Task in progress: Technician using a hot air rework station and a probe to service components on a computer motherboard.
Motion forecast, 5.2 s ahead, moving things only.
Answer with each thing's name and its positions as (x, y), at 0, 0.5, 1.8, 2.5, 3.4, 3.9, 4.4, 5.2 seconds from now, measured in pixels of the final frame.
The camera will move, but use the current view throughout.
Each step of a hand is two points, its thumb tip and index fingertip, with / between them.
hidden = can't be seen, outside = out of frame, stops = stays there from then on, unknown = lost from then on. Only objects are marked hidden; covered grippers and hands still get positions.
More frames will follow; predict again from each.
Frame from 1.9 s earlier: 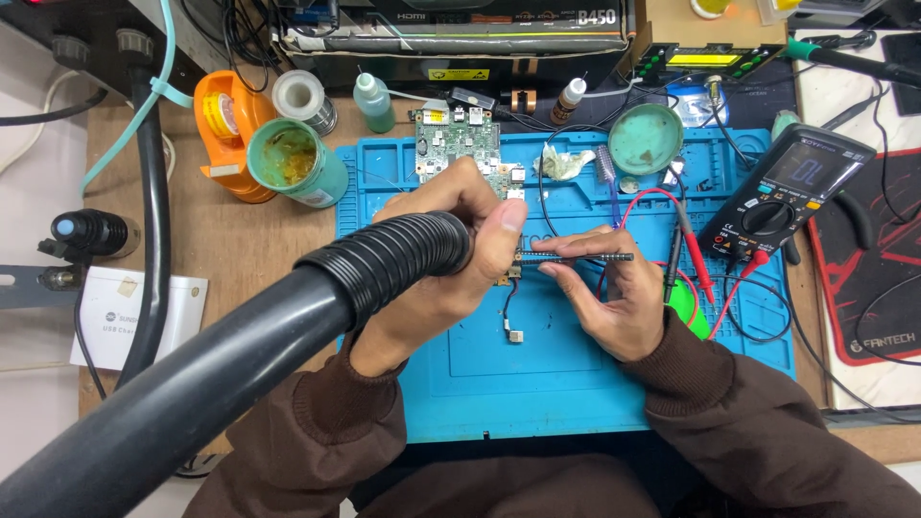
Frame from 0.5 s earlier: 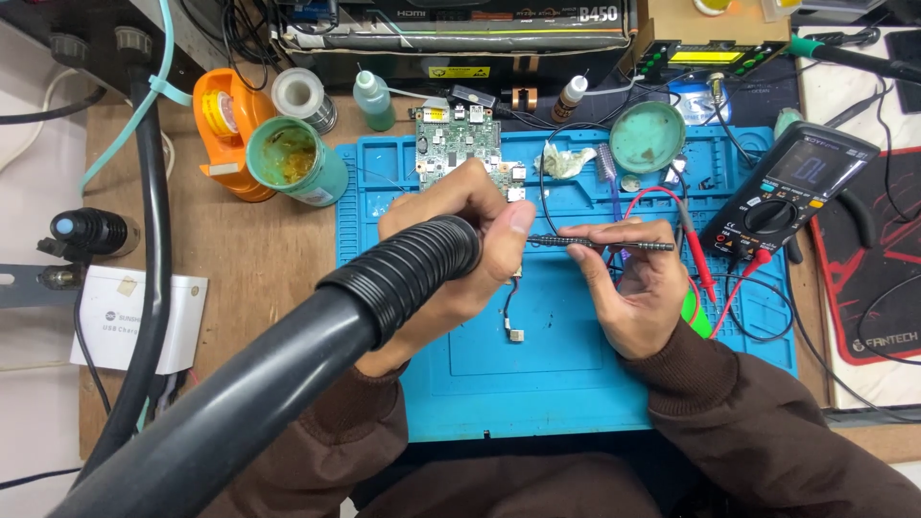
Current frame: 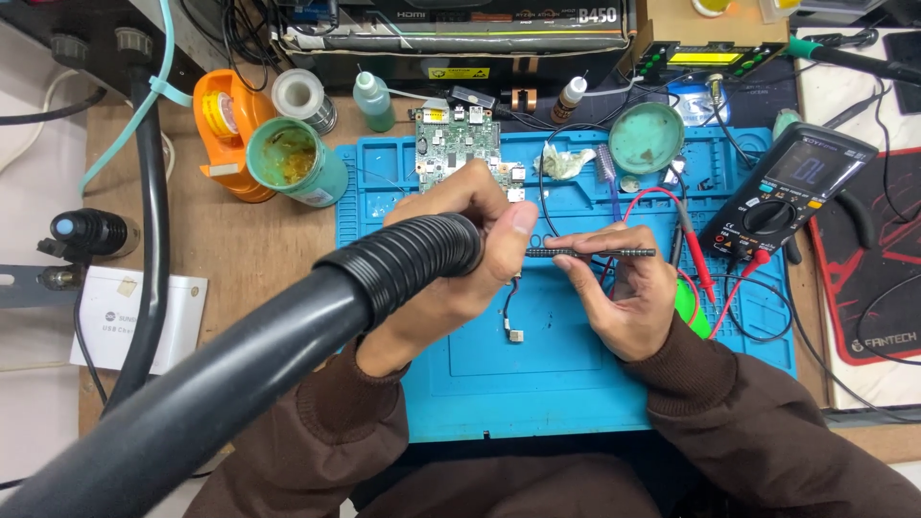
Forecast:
black metal tweezers: (584, 252) (577, 257) (573, 255) (610, 241) (622, 234) stops
left hand: (530, 209)/(494, 248) (531, 212)/(494, 248) (527, 212)/(491, 247) (527, 212)/(491, 247) (539, 218)/(499, 252) (549, 216)/(508, 250) (536, 206)/(497, 244) (531, 206)/(493, 243)
right hand: (558, 258)/(584, 250) (546, 266)/(570, 253) (545, 268)/(566, 254) (582, 243)/(613, 238) (596, 234)/(626, 229) stops

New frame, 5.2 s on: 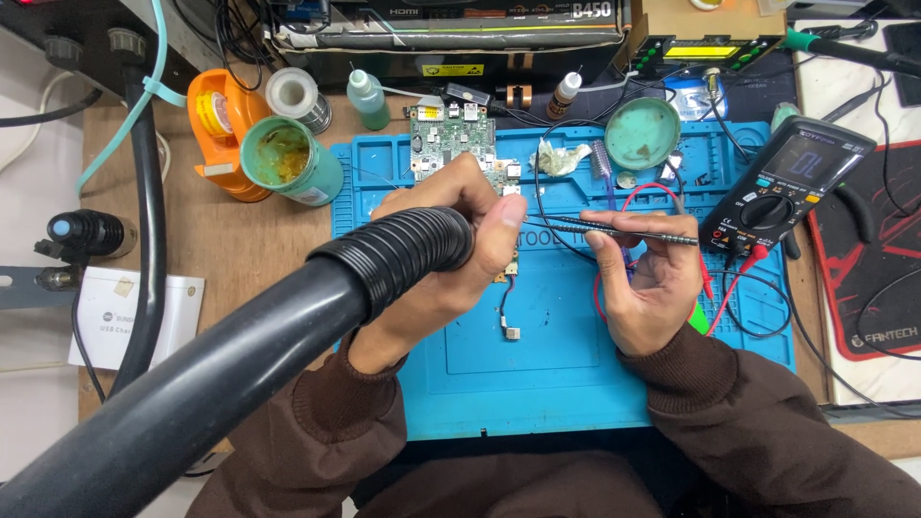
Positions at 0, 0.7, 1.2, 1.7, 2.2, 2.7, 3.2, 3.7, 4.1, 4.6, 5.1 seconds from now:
black hot air gun with hose: (443, 239) (450, 237) (446, 242) (440, 244) (435, 245) (437, 245) (420, 245) (260, 274) (198, 307) (157, 319) (140, 316)
black metal tweezers: (616, 230) (616, 231) (616, 232) (580, 253) (573, 253) (569, 254) (609, 235) (635, 240) (642, 206) (460, 174) (443, 164)
left hand: (521, 203)/(484, 240) (527, 202)/(491, 241) (526, 207)/(487, 242) (520, 205)/(484, 245) (517, 210)/(479, 245) (517, 208)/(478, 244) (499, 202)/(462, 245) (304, 216)/(295, 237) (211, 244)/(217, 268) (153, 260)/(157, 282) (138, 256)/(152, 279)
right hand: (591, 231)/(622, 226) (591, 231)/(621, 226) (592, 230)/(622, 226) (553, 260)/(579, 251) (546, 260)/(570, 250) (541, 263)/(565, 250) (591, 236)/(614, 230) (607, 239)/(629, 233) (612, 202)/(636, 199) (440, 180)/(451, 168) (423, 172)/(430, 161)

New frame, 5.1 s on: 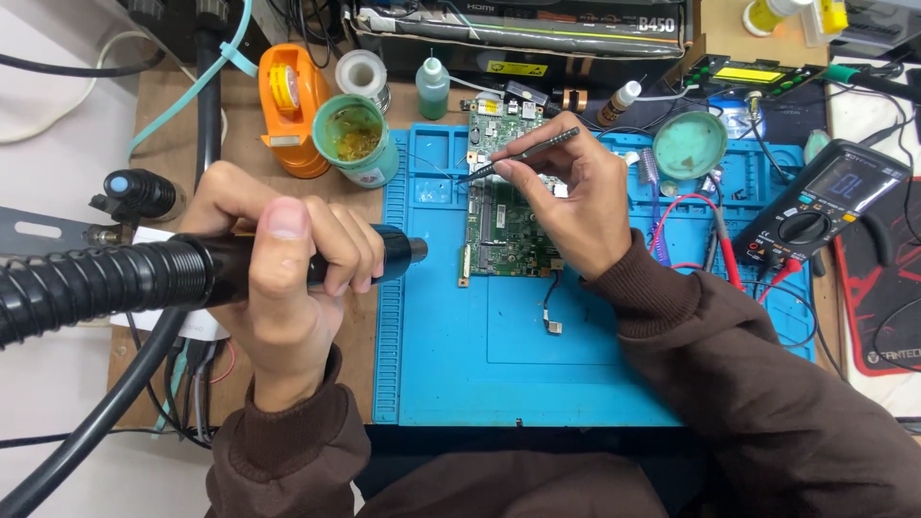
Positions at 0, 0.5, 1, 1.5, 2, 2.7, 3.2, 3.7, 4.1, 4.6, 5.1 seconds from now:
black hot air gun with hose: (281, 263) (318, 260) (468, 243) (516, 233) (519, 231) (516, 227) (516, 226) (529, 234) (519, 232) stops
black metal tweezers: (520, 155) (539, 139) (601, 214) stops
left hand: (293, 203)/(288, 229) (336, 209)/(324, 229) (532, 200)/(503, 228) (579, 191)/(550, 220) (580, 191)/(548, 219) (578, 186)/(546, 215) (577, 185)/(548, 214) (592, 200)/(554, 228) (580, 195)/(548, 219) stops
right hand: (498, 162)/(507, 152) (525, 143)/(541, 132) (591, 221)/(608, 212) (582, 227)/(603, 220) stops

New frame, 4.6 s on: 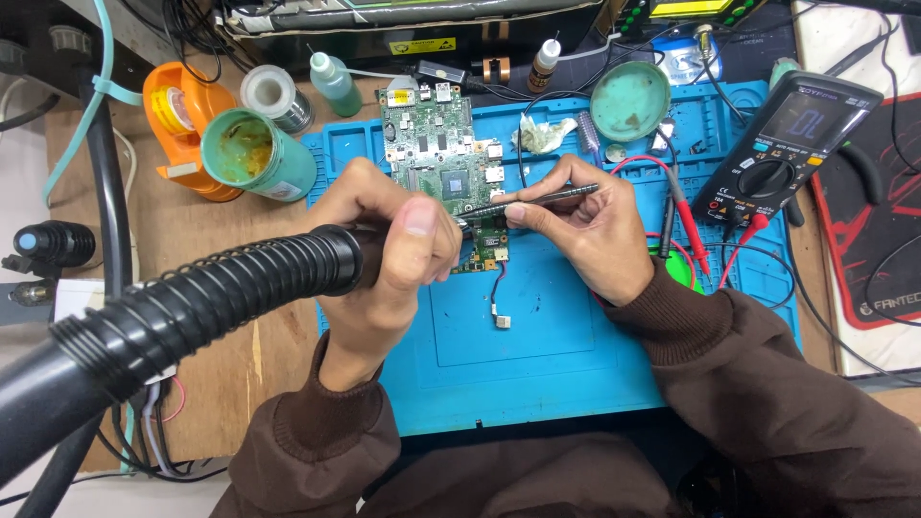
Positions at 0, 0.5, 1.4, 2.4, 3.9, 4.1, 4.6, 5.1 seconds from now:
black hot air gun with hose: (368, 255) (364, 257) (358, 256) (354, 261) (263, 299) (276, 301) (315, 288) (352, 273)
black metal tweezers: (528, 203) (528, 205) (528, 204) (527, 205) (566, 171) (547, 178) (539, 188) (540, 194)
left hand: (433, 206)/(413, 234) (426, 204)/(406, 232) (420, 200)/(405, 234) (416, 207)/(401, 240) (318, 238)/(317, 303) (336, 240)/(327, 259) (375, 232)/(367, 255) (411, 218)/(401, 247)
right hand: (507, 216)/(529, 204) (507, 216)/(529, 206) (508, 217)/(530, 207) (508, 217)/(527, 208) (550, 185)/(565, 160) (535, 193)/(550, 168) (527, 201)/(539, 183) (527, 207)/(542, 192)

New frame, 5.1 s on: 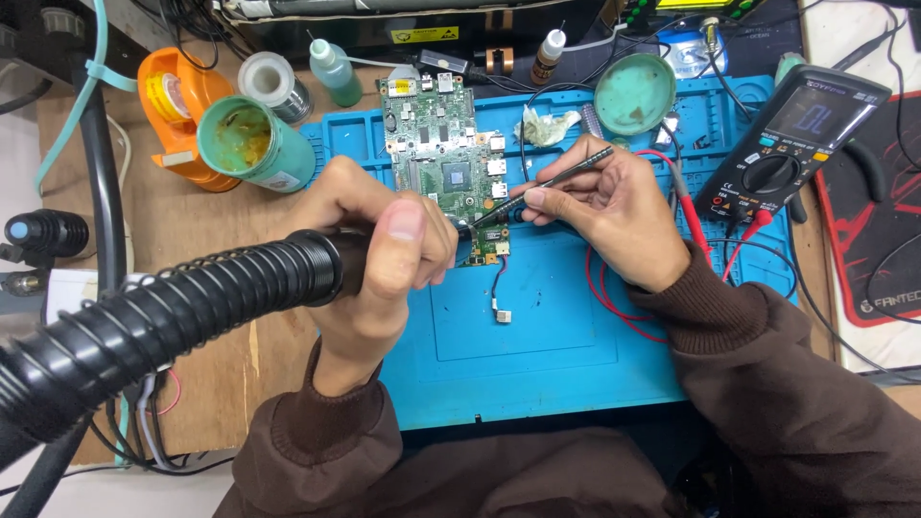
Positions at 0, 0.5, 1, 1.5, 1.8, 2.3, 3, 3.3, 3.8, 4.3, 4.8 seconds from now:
black hot air gun with hose: (354, 262) (364, 257) (363, 256) (398, 263) (384, 260) (372, 258) (348, 261) (345, 261) (335, 261) (335, 261) (246, 277)
black metal tweezers: (543, 187) (543, 186) (543, 187) (544, 188) (543, 189) (542, 189) (542, 187) (548, 186) (542, 195) (540, 197) (570, 186)
left hand: (415, 206)/(404, 236) (427, 202)/(411, 232) (425, 202)/(413, 228) (462, 216)/(440, 246) (445, 205)/(427, 238) (435, 205)/(418, 230) (410, 201)/(394, 226) (408, 201)/(392, 226) (399, 197)/(384, 228) (400, 198)/(386, 230) (257, 232)/(248, 238)
right hand: (529, 200)/(545, 184) (530, 200)/(544, 184) (528, 199)/(542, 187) (530, 199)/(545, 189) (528, 199)/(542, 189) (526, 201)/(541, 188) (529, 196)/(547, 180) (536, 196)/(551, 182) (530, 207)/(541, 190) (524, 210)/(537, 193) (549, 199)/(571, 186)

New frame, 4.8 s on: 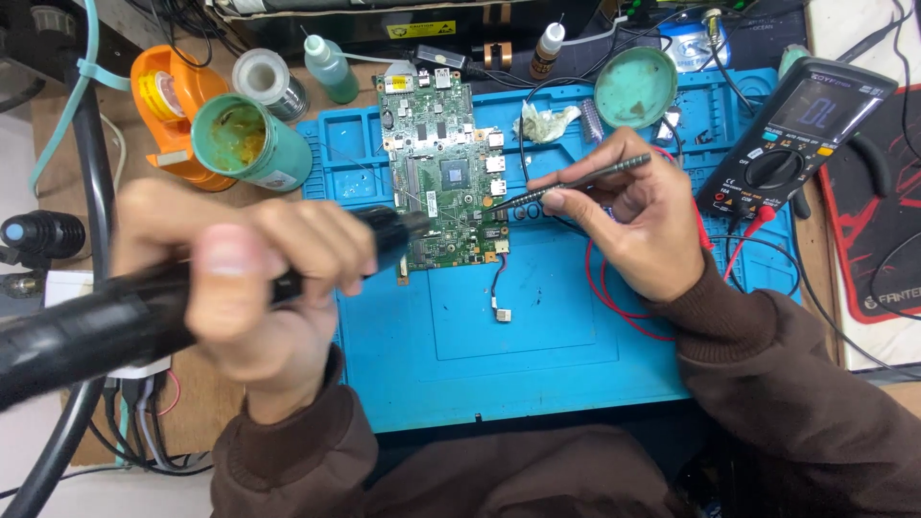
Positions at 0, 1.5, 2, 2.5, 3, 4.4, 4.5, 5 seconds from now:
black hot air gun with hose: (237, 283) (115, 337) (370, 224) (356, 229) (362, 231) (363, 238) (363, 238) (294, 240)
black metal tweezers: (570, 184) (578, 160) (564, 239) (556, 236) (556, 239) (552, 242) (551, 242) (559, 237)
left hand: (248, 238)/(240, 243) (161, 292)/(166, 291) (437, 173)/(415, 214) (418, 172)/(399, 214) (427, 179)/(407, 218) (427, 187)/(407, 224) (427, 187)/(407, 224) (356, 188)/(346, 214)
right hand: (548, 197)/(571, 184) (548, 166)/(574, 149) (545, 245)/(572, 240) (538, 246)/(563, 236) (538, 248)/(562, 237) (536, 250)/(562, 245) (535, 252)/(561, 246) (540, 245)/(565, 239)

